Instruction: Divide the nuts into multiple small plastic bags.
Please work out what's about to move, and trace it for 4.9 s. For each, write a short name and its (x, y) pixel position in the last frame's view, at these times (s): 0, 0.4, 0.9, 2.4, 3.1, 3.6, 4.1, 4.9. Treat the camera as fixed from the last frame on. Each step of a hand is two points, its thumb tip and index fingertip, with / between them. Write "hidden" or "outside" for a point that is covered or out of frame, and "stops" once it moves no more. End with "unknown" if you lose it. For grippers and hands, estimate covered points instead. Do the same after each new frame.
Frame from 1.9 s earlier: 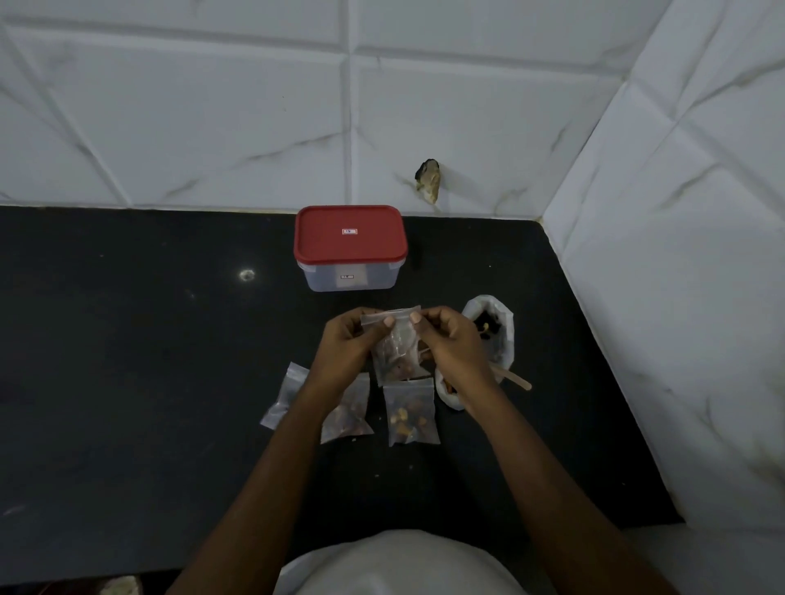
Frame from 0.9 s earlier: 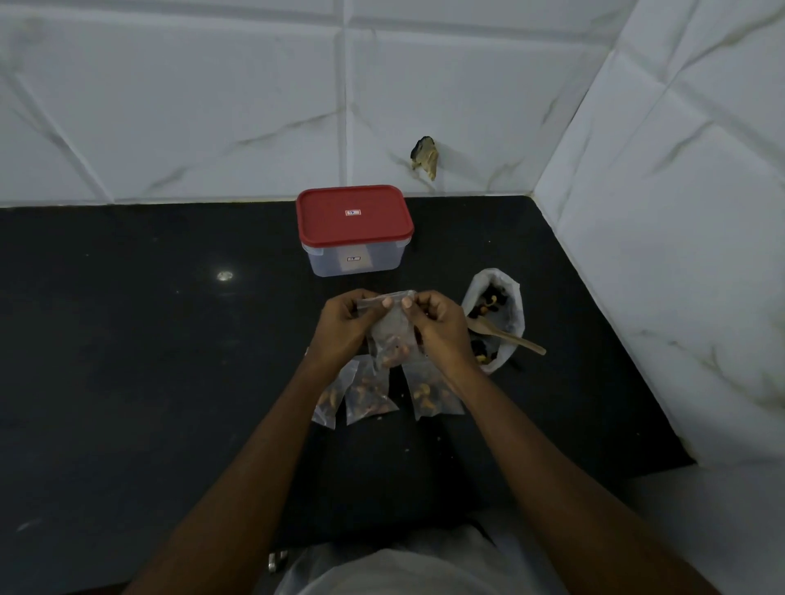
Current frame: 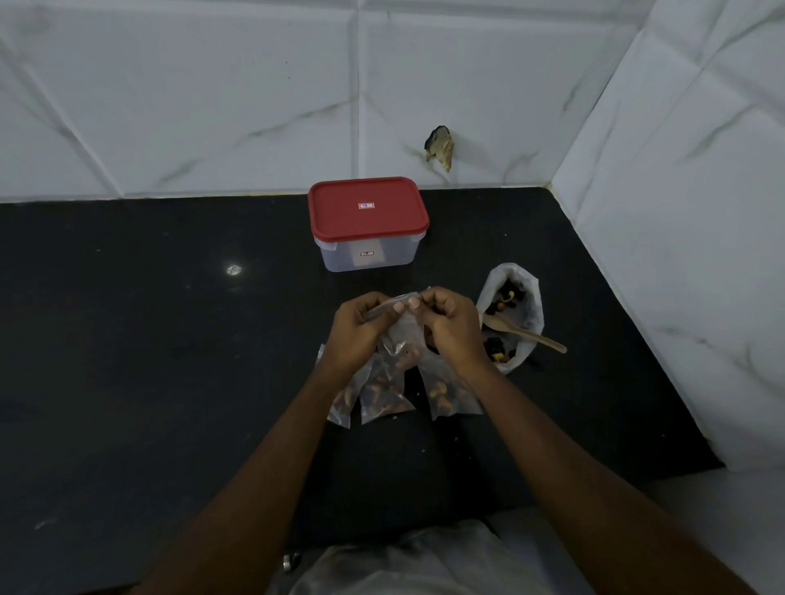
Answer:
small zip bag of nuts: (401, 332) (404, 318) (398, 323) (403, 336) (410, 338) (413, 330) (417, 336) (419, 329)
left hand: (400, 304)/(402, 315) (389, 296)/(393, 300) (383, 299)/(384, 304) (405, 314)/(405, 317) (409, 315)/(408, 317) (395, 318)/(396, 319) (400, 326)/(402, 319) (391, 312)/(398, 313)
right hand: (412, 301)/(409, 309) (420, 287)/(415, 300) (412, 293)/(409, 305) (417, 312)/(410, 315) (418, 311)/(412, 314) (428, 304)/(424, 307) (425, 313)/(423, 315) (421, 311)/(423, 303)

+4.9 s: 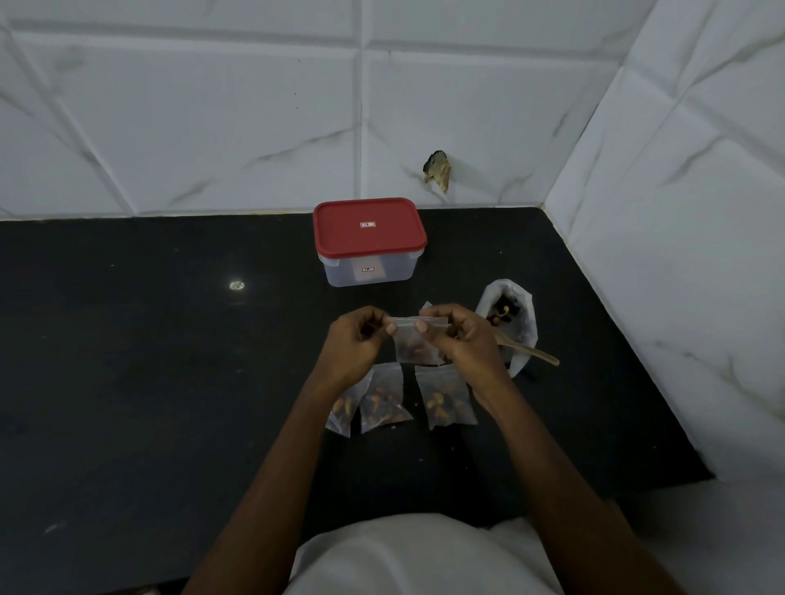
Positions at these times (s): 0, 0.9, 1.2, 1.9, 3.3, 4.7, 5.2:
small zip bag of nuts: (417, 341) (406, 341) (415, 343) (413, 342) (410, 343) (397, 339) (398, 346)
right hand: (419, 323)/(420, 316) (417, 328)/(418, 330) (425, 331)/(424, 334) (425, 323)/(424, 326) (421, 325)/(421, 327) (415, 323)/(411, 314) (408, 331)/(405, 332)

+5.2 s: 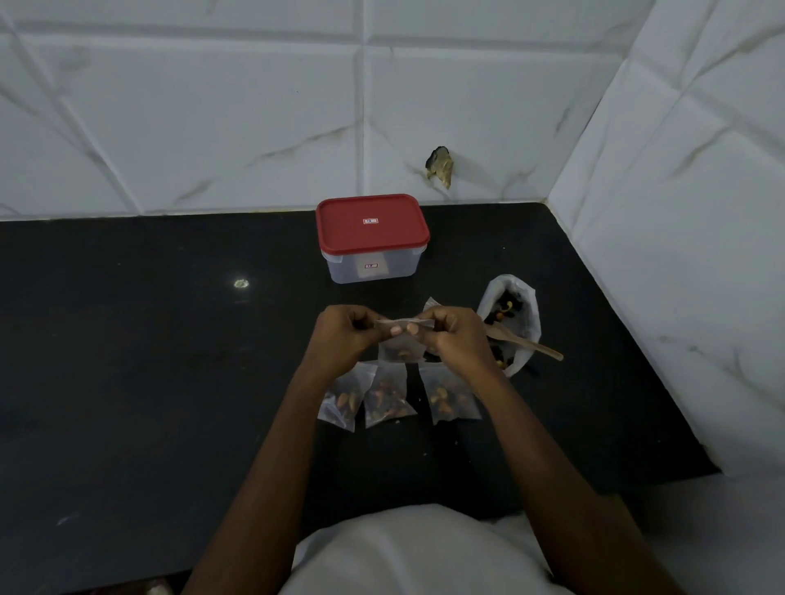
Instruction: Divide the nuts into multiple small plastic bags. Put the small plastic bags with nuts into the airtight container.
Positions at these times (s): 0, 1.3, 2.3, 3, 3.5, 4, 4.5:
small zip bag of nuts: (401, 341) (373, 323) stops
wooden spoon: (524, 342) (524, 342) (527, 336) (540, 309) (484, 254) (441, 245) (437, 248)
left hand: (394, 331)/(389, 331) (360, 298)/(349, 294) (452, 309)/(451, 304) (465, 300)/(465, 302) (434, 274)/(435, 277) (430, 269)/(431, 270) (472, 302)/(469, 311)
right hand: (410, 326)/(408, 328) (418, 290)/(416, 286) (529, 339)/(528, 332) (536, 326)/(533, 320) (487, 258)/(484, 251) (445, 243)/(442, 243) (543, 302)/(539, 291)

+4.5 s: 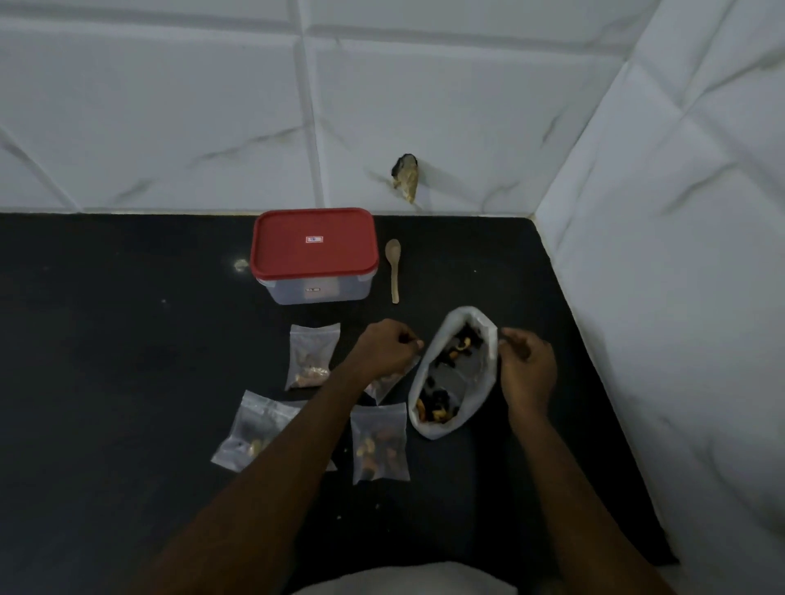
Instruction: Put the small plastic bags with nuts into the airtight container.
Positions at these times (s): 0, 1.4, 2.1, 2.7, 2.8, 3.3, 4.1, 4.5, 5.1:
large white plastic bag of mixed nuts: (454, 372) (480, 389) (477, 392) (468, 369) (470, 370) (473, 358) stops
left hand: (420, 340)/(419, 348) (462, 318)/(460, 323) (454, 343)/(439, 344) (445, 360)/(436, 358) (447, 380)/(436, 374) (449, 364)/(441, 351) (454, 379)/(435, 334) (462, 321)/(447, 314) (455, 286)/(460, 313)
right hand: (504, 345)/(501, 331) (483, 326)/(483, 330) (501, 340)/(498, 350) (502, 363)/(499, 367) (495, 386)/(495, 382) (490, 378)/(482, 380) (481, 386)/(502, 374) (506, 326)/(500, 333) (502, 310)/(484, 320)

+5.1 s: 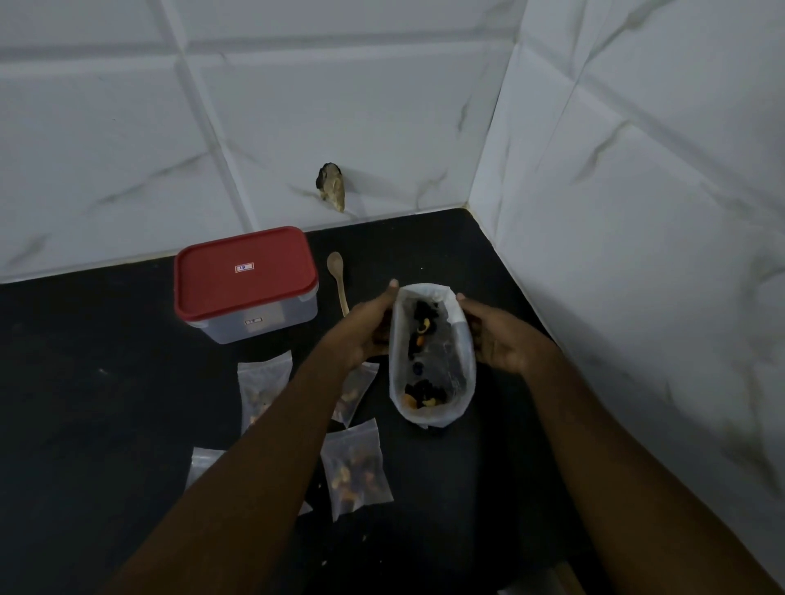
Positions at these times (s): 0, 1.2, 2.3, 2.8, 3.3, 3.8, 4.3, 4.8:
left hand: (400, 286)/(412, 312) (406, 297)/(402, 285) (385, 350)/(380, 347) (401, 378)/(389, 364) (411, 388)/(384, 364) (405, 396)/(373, 363) (409, 372)/(394, 342) (405, 359)/(398, 349)
right hand: (453, 301)/(438, 314) (440, 315)/(444, 312) (467, 363)/(463, 377) (451, 387)/(446, 382) (447, 386)/(453, 389) (443, 400)/(455, 392) (457, 369)/(465, 344) (460, 344)/(466, 335)

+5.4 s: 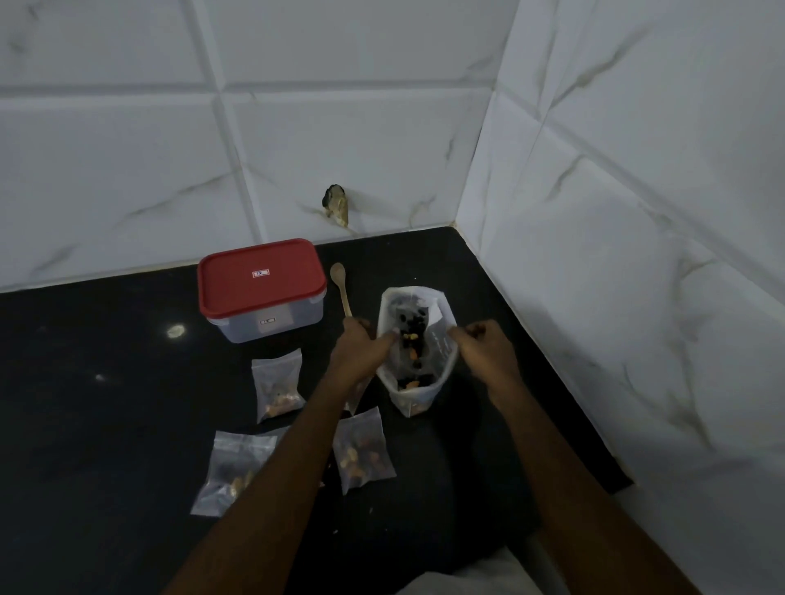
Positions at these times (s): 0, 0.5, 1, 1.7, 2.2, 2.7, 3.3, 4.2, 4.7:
left hand: (396, 332)/(372, 321) (392, 280)/(407, 307) (408, 307)/(388, 307) (373, 303)/(377, 293) (386, 309)/(373, 310) (385, 340)/(377, 328) (415, 374)/(399, 358) (416, 380)/(384, 345) (382, 320)/(358, 316)
right hand: (449, 328)/(461, 331) (448, 283)/(437, 309) (452, 281)/(443, 302) (445, 301)/(447, 290) (454, 301)/(467, 303) (444, 349)/(444, 355) (448, 385)/(440, 372) (451, 394)/(470, 367) (430, 324)/(441, 320)

